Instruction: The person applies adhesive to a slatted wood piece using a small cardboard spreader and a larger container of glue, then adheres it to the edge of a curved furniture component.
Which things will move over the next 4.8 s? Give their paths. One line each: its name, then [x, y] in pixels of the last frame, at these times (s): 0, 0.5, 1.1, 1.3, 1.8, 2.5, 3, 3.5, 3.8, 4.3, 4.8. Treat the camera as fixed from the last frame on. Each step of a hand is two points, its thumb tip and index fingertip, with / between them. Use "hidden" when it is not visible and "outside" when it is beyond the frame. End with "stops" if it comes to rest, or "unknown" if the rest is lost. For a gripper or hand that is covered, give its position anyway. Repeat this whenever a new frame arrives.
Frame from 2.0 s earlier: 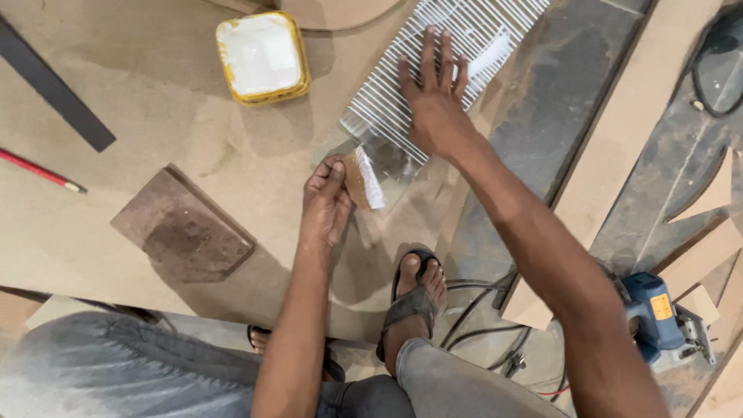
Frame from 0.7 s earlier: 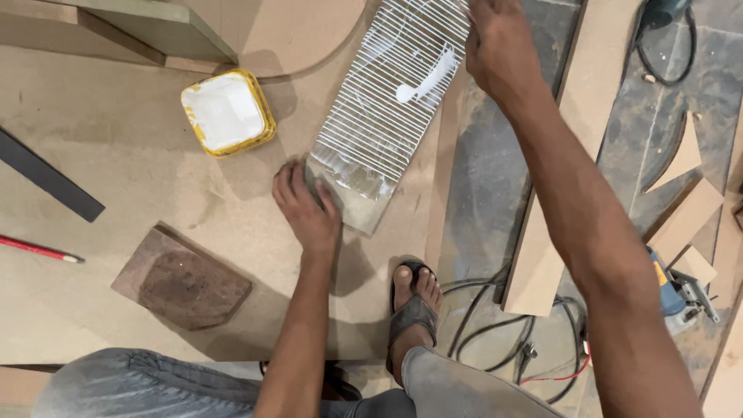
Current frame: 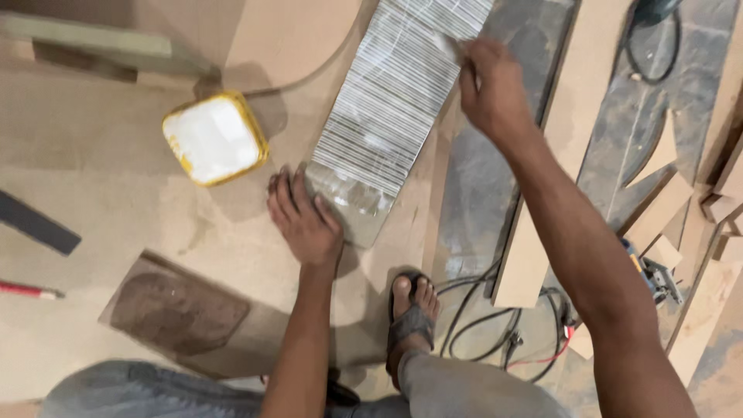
slatted wood board: [397, 84] [404, 65] [405, 63] [396, 82] [412, 73] [399, 76] [409, 64] [400, 77] [398, 79] [404, 76] [397, 83]
small cardboard spreader: [460, 50] [421, 68] [380, 88] outside [394, 46] [344, 196] [371, 96] [320, 174] [378, 109] [341, 182] [400, 130]
left hand: [317, 193]/[300, 167] [317, 192]/[297, 165] [316, 190]/[298, 162] [314, 195]/[296, 167] [318, 200]/[298, 172] [312, 193]/[292, 164] [301, 206]/[278, 174] [301, 213]/[274, 176] [303, 210]/[280, 178] [298, 209]/[276, 173] [298, 204]/[279, 175]
right hand: [470, 65]/[465, 58] outside [401, 108]/[397, 96] [438, 40]/[435, 17] [409, 102]/[402, 77] [371, 212]/[354, 190] [392, 117]/[380, 95] [344, 190]/[328, 165] [400, 135]/[388, 105] [366, 198]/[348, 178] [447, 98]/[437, 71]

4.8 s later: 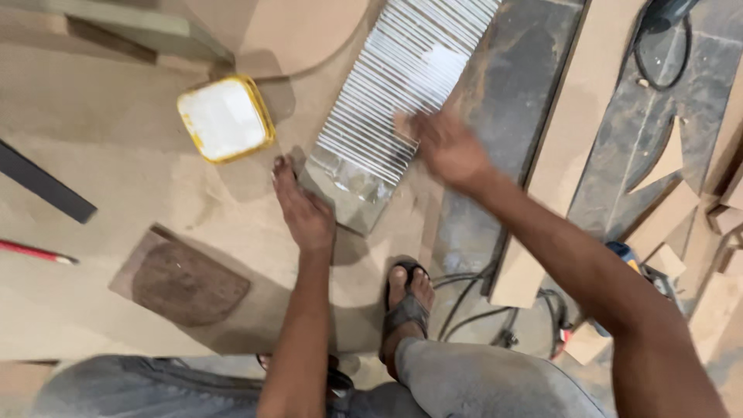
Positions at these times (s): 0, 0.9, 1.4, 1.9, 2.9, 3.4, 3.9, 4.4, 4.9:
slatted wood board: [404, 77] [415, 69] [409, 69] [403, 57] [411, 69] [415, 69] [408, 64] [401, 68] [401, 68]
small cardboard spreader: [405, 124] [410, 80] outside hidden hidden hidden [383, 134] [255, 87] [266, 110]
left hand: [303, 188]/[287, 159] [303, 186]/[288, 155] [301, 187]/[286, 155] [302, 186]/[286, 154] [302, 182]/[286, 154] [301, 183]/[284, 157] [301, 189]/[284, 158] [289, 180]/[239, 173] [259, 141]/[193, 137]
right hand: [453, 95]/[444, 68] [434, 103]/[428, 71] [440, 53]/[438, 35] outside outside [449, 72]/[449, 46] [404, 136]/[396, 96] [279, 83]/[278, 30] [296, 109]/[292, 68]

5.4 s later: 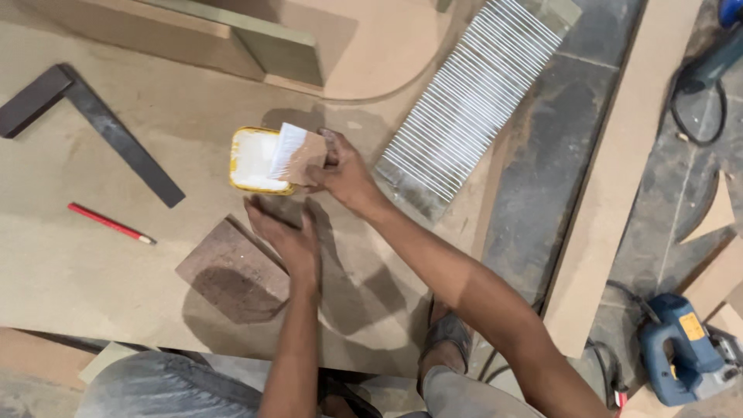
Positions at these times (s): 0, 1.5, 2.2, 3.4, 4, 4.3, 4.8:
slatted wood board: [470, 100] [479, 106] [468, 98] [478, 112] [483, 114] [465, 128] [460, 133]
left hand: [311, 204]/[248, 196] [426, 254]/[372, 201] [394, 250]/[351, 209] [396, 258]/[335, 196] [395, 265]/[335, 199] [380, 269]/[328, 196] [363, 225]/[320, 206]
right hand: [309, 167]/[319, 127] [353, 175]/[364, 134] [508, 123]/[519, 59] [520, 186]/[514, 143] [547, 132]/[553, 85] [534, 179]/[541, 139] [544, 159]/[538, 113]

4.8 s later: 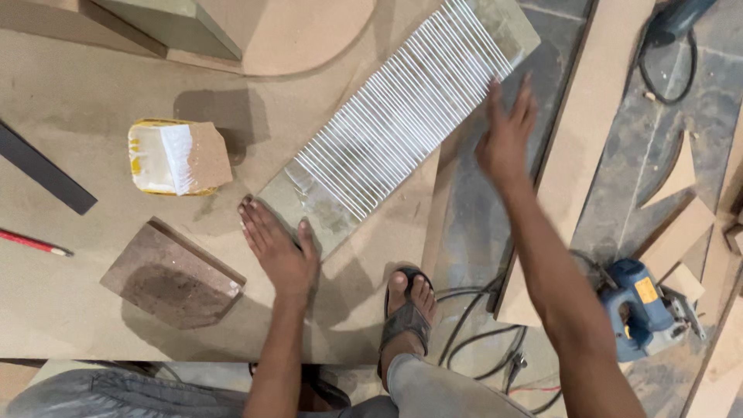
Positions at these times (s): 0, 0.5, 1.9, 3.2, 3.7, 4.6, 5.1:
left hand: [302, 218]/[253, 200] [300, 220]/[254, 203] [297, 218]/[253, 199] [272, 210]/[244, 182] stops
right hand: [502, 132]/[493, 81] [496, 62]/[502, 20] [316, 185]/[301, 154] [371, 41]/outside [356, 74]/[363, 19] [303, 87]/[269, 52] [340, 81]/[292, 22]

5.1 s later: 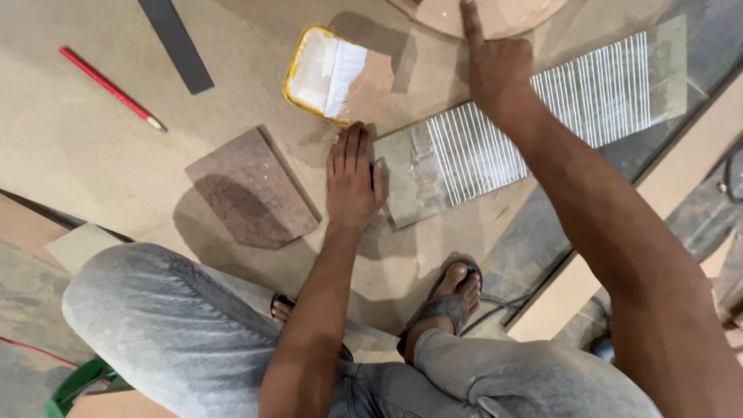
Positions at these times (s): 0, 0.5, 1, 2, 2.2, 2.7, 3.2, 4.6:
slatted wood board: [539, 121] [539, 121] [539, 121] [533, 116] [538, 133] [543, 193] [551, 178] [534, 186]
left hand: [379, 166]/[366, 130] [380, 168]/[365, 133] [379, 166]/[368, 132] [395, 218]/[367, 198] [378, 207]/[383, 212] [334, 211]/[349, 220] [335, 203]/[341, 171] [327, 204]/[340, 173]
right hand: [484, 68]/outside [482, 67]/[472, 28] [480, 65]/[487, 11] [703, 109]/[686, 102] [724, 107]/[717, 96] [723, 155]/[726, 140] outside/[725, 78] outside/[680, 56]

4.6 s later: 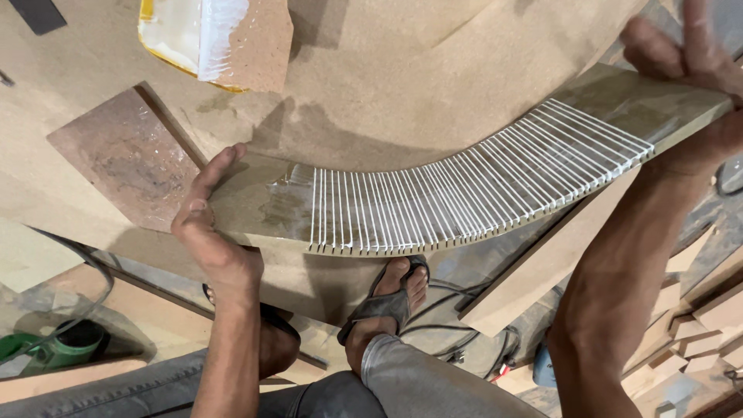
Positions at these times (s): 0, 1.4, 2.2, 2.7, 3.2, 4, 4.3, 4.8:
slatted wood board: [464, 195] [441, 228] [442, 235] [443, 235] [441, 239] [433, 243] [431, 244] [437, 238]
left hand: [200, 200]/[232, 154] [186, 205]/[217, 147] [194, 197]/[219, 143] [196, 187]/[225, 137] [198, 177]/[228, 129] [203, 152]/[220, 103] [203, 157]/[217, 106] [193, 163]/[218, 112]
right hand: outside/[693, 18] [717, 126]/[644, 81] [723, 113]/[634, 102] [702, 87]/[625, 102] [698, 86]/[604, 74] [683, 77]/[603, 4] [676, 78]/[594, 15] [686, 90]/[604, 25]

